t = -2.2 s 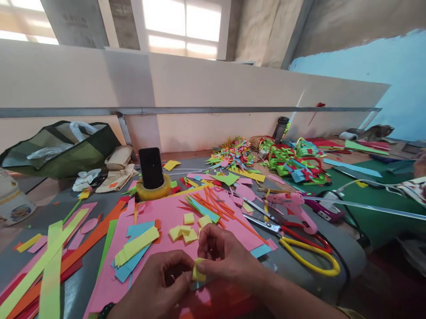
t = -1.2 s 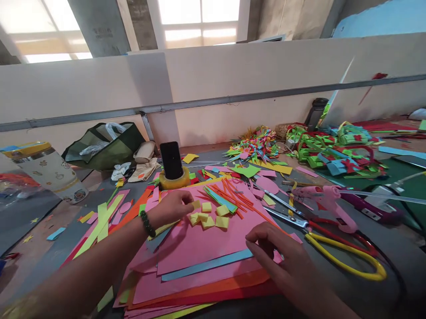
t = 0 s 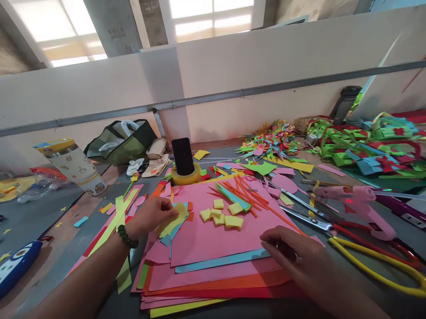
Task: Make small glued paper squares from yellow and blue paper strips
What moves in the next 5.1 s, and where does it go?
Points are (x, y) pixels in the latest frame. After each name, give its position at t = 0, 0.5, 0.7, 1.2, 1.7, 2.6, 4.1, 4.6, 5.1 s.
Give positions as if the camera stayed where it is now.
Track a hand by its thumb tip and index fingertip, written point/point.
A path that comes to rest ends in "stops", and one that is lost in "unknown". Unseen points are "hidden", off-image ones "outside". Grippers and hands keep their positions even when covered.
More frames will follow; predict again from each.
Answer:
short yellow paper strip: (174, 215) (171, 193) (190, 218) (207, 224) (205, 226) (202, 231) (202, 231) (205, 220) (207, 246)
left hand: (179, 212)/(170, 219) (174, 198)/(162, 210) (194, 225)/(190, 220) (207, 241)/(205, 246) (208, 252)/(209, 241) (222, 199)/(221, 201) (210, 194)/(200, 196) (200, 221)/(194, 230) (204, 245)/(199, 241)
right hand: (265, 244)/(262, 246) (271, 243)/(266, 242) (333, 215)/(342, 225) (362, 194)/(361, 209) (355, 264)/(345, 249) (246, 243)/(240, 254) unknown

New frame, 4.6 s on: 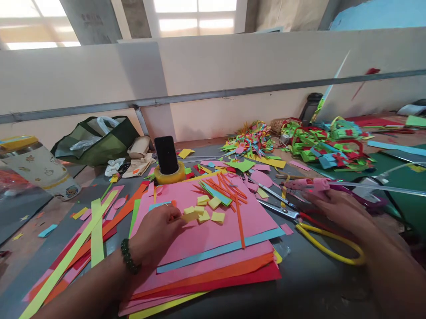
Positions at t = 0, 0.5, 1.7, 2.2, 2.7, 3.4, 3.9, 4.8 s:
pink hot glue gun: hidden hidden hidden (318, 187) (311, 191) stops
short yellow paper strip: (187, 216) (189, 241) (187, 240) (186, 224) (190, 223) (198, 236) (205, 238) (205, 246)
left hand: (183, 218)/(177, 228) (187, 241)/(182, 237) (189, 236)/(191, 233) (186, 224)/(183, 226) (191, 222)/(189, 227) (200, 231)/(194, 237) (201, 242)/(201, 256) (201, 249)/(202, 260)

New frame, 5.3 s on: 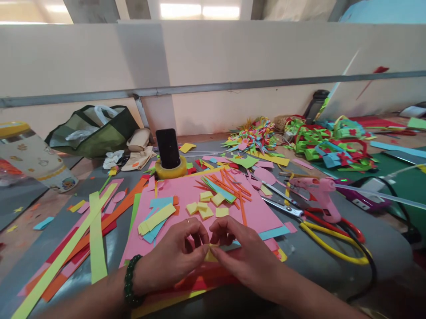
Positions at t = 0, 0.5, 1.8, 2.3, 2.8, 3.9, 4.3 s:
short yellow paper strip: (211, 253) (196, 198) hidden hidden hidden hidden hidden
stack of short yellow paper strips: (156, 219) (156, 219) (162, 215) (163, 214) (152, 199) (157, 201) (157, 198)
left hand: (209, 245)/(206, 248) (195, 196)/(197, 197) (164, 219)/(161, 211) (166, 217)/(161, 215) (161, 204)/(159, 206) (165, 207)/(163, 207) (164, 206)/(163, 204)
right hand: (214, 247)/(210, 235) (260, 239)/(256, 239) (259, 216)/(258, 221) (262, 218)/(260, 225) (259, 218)/(258, 220) (259, 224)/(257, 229) (258, 225)/(257, 230)

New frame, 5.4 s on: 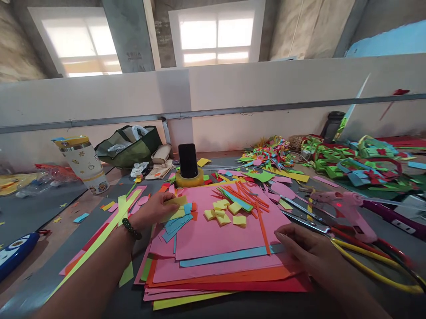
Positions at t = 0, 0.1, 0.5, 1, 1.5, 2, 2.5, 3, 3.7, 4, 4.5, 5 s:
short yellow paper strip: hidden hidden hidden hidden hidden hidden (170, 212) (172, 209) (172, 201) (169, 196) (169, 187) hidden
stack of short yellow paper strips: (176, 204) (176, 203) (172, 214) (172, 214) (176, 212) (177, 209) (173, 215) stops
left hand: (183, 207)/(179, 209) (183, 206)/(179, 210) (182, 202)/(181, 197) (177, 197)/(168, 208) (178, 218)/(173, 213) (178, 214)/(174, 213) (176, 206)/(175, 208) (175, 202)/(171, 205) (178, 198)/(174, 206) (178, 199)/(172, 204) (171, 192)/(172, 190) (180, 204)/(182, 205)
right hand: (275, 233)/(277, 241) (276, 234)/(277, 242) (276, 234)/(275, 244) (274, 235)/(273, 241) (274, 235)/(273, 241) (276, 234)/(275, 244) (276, 237)/(274, 240) (274, 235)/(274, 242) (275, 236)/(274, 241) (286, 232)/(282, 233) (360, 220)/(367, 227) (295, 212)/(302, 220)

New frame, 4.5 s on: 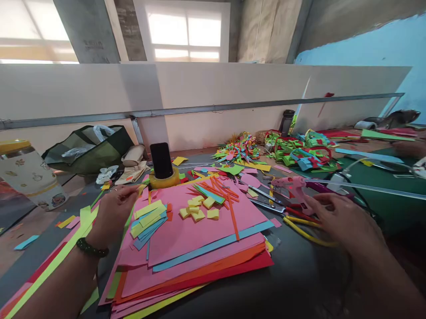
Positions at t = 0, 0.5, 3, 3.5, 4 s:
pink hot glue gun: (293, 186) (293, 186) (293, 186) (323, 168) hidden
short yellow paper strip: (140, 188) hidden (106, 180) (181, 242) (183, 240)
left hand: (143, 193)/(145, 191) (154, 204)/(156, 205) (117, 182)/(114, 179) (177, 242)/(182, 240) (180, 240)/(178, 255)
right hand: (305, 195)/(310, 200) (259, 196)/(265, 203) unknown

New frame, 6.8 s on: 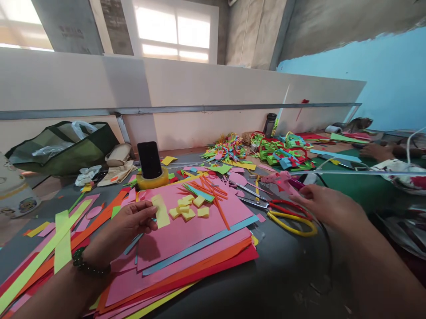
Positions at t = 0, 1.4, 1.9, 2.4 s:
short yellow paper strip: (160, 211) (181, 228) (183, 231) (184, 237)
left hand: (162, 208)/(154, 212) (178, 234)/(178, 246) (176, 240)/(178, 253) (179, 240)/(181, 240)
right hand: (285, 193)/(297, 198) (181, 228)/(190, 230) (181, 231)/(192, 230) (183, 234)/(186, 222)

